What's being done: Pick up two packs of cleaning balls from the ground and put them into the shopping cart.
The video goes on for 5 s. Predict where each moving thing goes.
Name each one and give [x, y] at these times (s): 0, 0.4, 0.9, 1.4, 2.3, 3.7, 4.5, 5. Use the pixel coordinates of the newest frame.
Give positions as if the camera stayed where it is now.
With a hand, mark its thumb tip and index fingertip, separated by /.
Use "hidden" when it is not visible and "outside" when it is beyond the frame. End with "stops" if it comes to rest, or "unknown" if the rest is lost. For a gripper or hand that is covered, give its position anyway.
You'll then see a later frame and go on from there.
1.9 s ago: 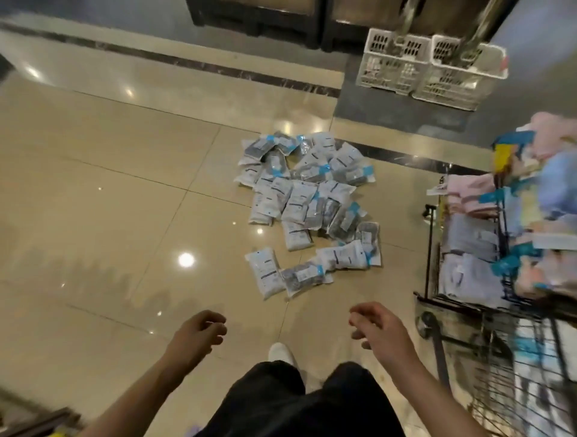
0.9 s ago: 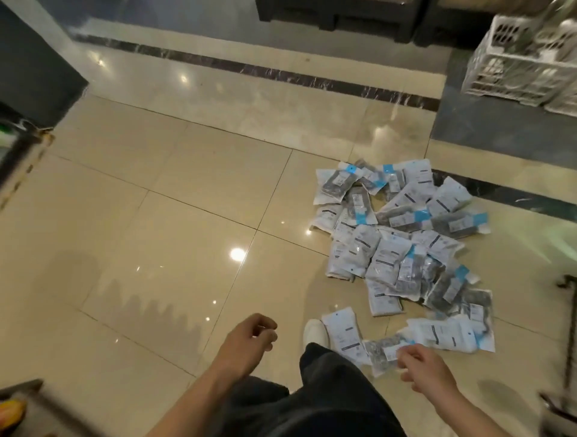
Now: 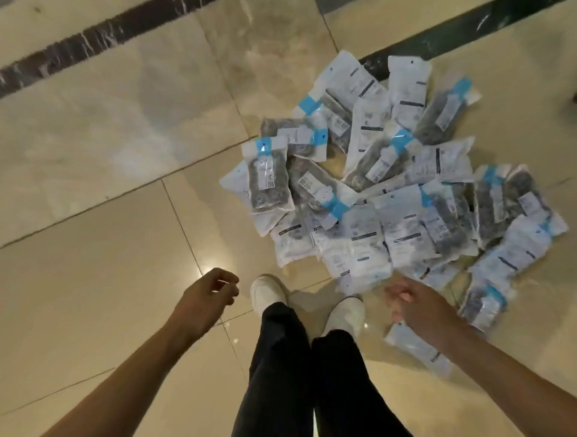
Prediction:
pack of steel wool balls: [267, 174] [267, 174] [268, 174] [278, 204] hidden hidden hidden hidden
pack of steel wool balls: [363, 241] [363, 241] [361, 237] [368, 256] hidden hidden hidden hidden
left hand: [232, 286]/[239, 282] [297, 237]/[295, 226] [271, 180]/[245, 174] [291, 213]/[272, 206] unknown
right hand: [384, 298]/[381, 299] [359, 250]/[377, 246] [353, 243]/[380, 232] [360, 250]/[382, 243] unknown

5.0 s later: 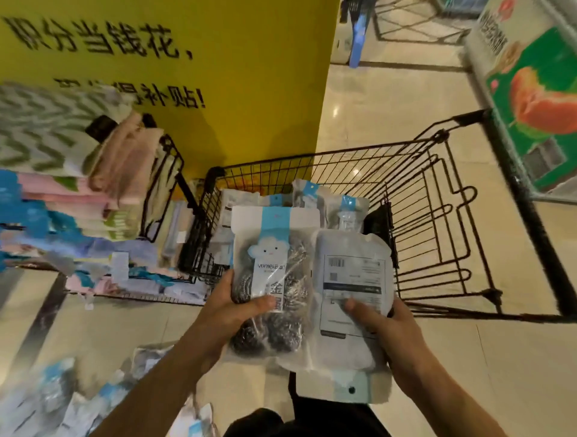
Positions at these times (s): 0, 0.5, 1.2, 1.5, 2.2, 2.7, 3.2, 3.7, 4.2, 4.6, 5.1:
pack of steel wool balls: [272, 281] [305, 220] [310, 212] stops
pack of steel wool balls: [350, 311] [358, 243] [349, 228] stops
left hand: [283, 301]/[259, 270] [311, 224]/[297, 210] [316, 222]/[291, 203] [313, 219]/[287, 200] [265, 248]/[269, 243] [245, 343]/[249, 336] outside outside outside outside unknown
right hand: [347, 307]/[352, 289] [354, 232]/[358, 223] [342, 220]/[361, 213] [343, 221]/[360, 216] [356, 254]/[353, 258] [349, 284]/[347, 289] [325, 374]/[325, 376] outside outside outside outside

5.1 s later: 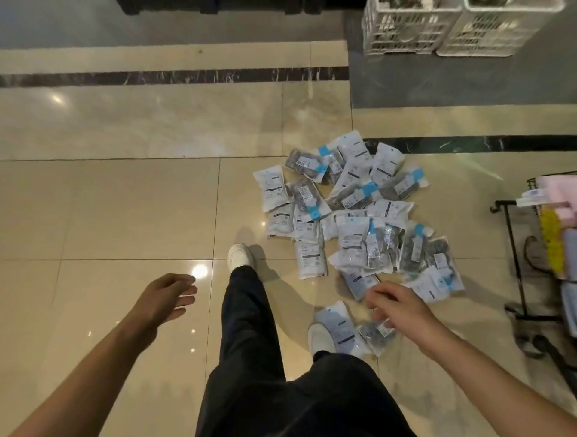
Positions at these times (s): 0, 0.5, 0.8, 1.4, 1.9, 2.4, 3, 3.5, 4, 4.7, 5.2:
pack of steel wool balls: [271, 187] [271, 187] [271, 187] [271, 189] [260, 185] [253, 148] [285, 149] [348, 237] outside outside outside
pack of steel wool balls: [307, 199] [307, 199] [307, 199] [301, 204] [304, 211] [310, 196] [338, 231] [354, 369] outside outside outside
left hand: [187, 281]/[194, 282] [241, 198]/[246, 199] [266, 197]/[267, 195] [278, 195]/[269, 197] [258, 189]/[255, 183] [238, 165]/[240, 141] [255, 164]/[275, 130] [304, 243]/[349, 214] outside outside outside
right hand: [370, 295]/[366, 298] [302, 216]/[304, 220] [303, 202]/[311, 203] [299, 197]/[310, 196] [302, 200]/[313, 200] [306, 184]/[324, 181] [338, 208]/[375, 214] [364, 362]/[398, 381] outside outside outside

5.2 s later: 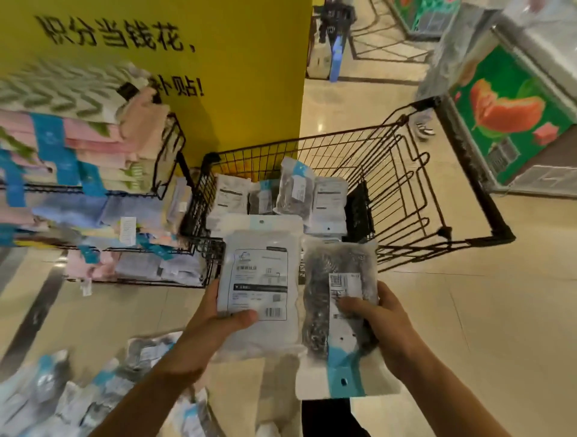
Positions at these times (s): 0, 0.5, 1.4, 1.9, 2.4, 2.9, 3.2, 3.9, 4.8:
pack of steel wool balls: [260, 284] [255, 191] [234, 195] [232, 194] [229, 197] [229, 197] [229, 197] hidden hidden
pack of steel wool balls: [341, 315] [317, 211] [265, 197] [262, 192] [265, 196] [265, 196] [265, 196] hidden hidden
left hand: [262, 325]/[246, 280] [264, 207]/[242, 191] [233, 208]/[228, 194] [230, 209]/[219, 191] [221, 212]/[219, 205] [220, 286]/[222, 280] [226, 369]/[226, 361] outside outside
right hand: [338, 303]/[351, 287] [315, 202]/[319, 195] [262, 190]/[271, 184] [259, 186]/[272, 180] [275, 204]/[274, 205] [300, 225]/[300, 227] [292, 255]/[293, 257] outside outside

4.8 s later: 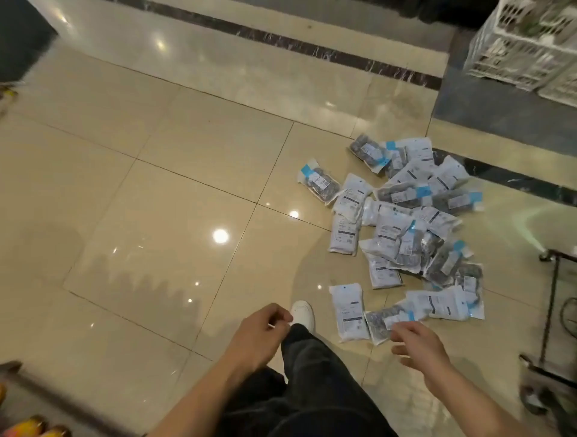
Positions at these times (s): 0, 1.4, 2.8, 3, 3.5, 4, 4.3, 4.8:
pack of steel wool balls: [320, 183] [320, 183] [319, 83] [326, 53] [391, 11] [441, 69] [444, 185] outside
pack of steel wool balls: [352, 196] [351, 197] [380, 118] [397, 92] [465, 54] [429, 167] [399, 286] outside
left hand: [285, 323]/[292, 324] [321, 192]/[316, 199] [305, 84]/[310, 84] [310, 53]/[316, 50] outside/[377, 9] [423, 40]/[438, 74] [428, 159]/[438, 184] outside
right hand: [395, 326]/[393, 329] [350, 194]/[362, 203] [370, 113]/[385, 111] [386, 84]/[405, 82] [453, 39]/[484, 47] [414, 147]/[442, 183] [395, 265]/[411, 310] outside

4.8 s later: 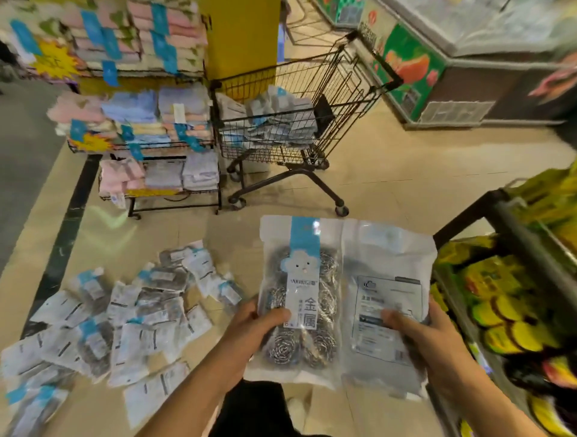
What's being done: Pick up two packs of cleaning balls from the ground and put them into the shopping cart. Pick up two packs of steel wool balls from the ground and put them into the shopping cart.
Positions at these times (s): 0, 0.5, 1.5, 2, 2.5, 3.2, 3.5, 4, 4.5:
pack of steel wool balls: [300, 300] [316, 208] [321, 86] [286, 77] [282, 95] stops
pack of steel wool balls: [386, 306] [375, 216] [356, 95] [318, 91] [309, 106] stops
left hand: [294, 317]/[286, 298] [316, 211]/[304, 212] [328, 90]/[320, 92] [284, 74]/[280, 77] [281, 93]/[280, 95] [275, 90]/[271, 92] [261, 90]/[262, 88] [279, 115]/[280, 114] [294, 161]/[291, 159]
right hand: [377, 320]/[390, 293] [373, 212]/[382, 204] [357, 85]/[359, 84] [315, 83]/[321, 82] [306, 98]/[311, 98] [311, 93]/[313, 97] [314, 78]/[315, 81] [311, 89]/[314, 93] [306, 127]/[310, 129]

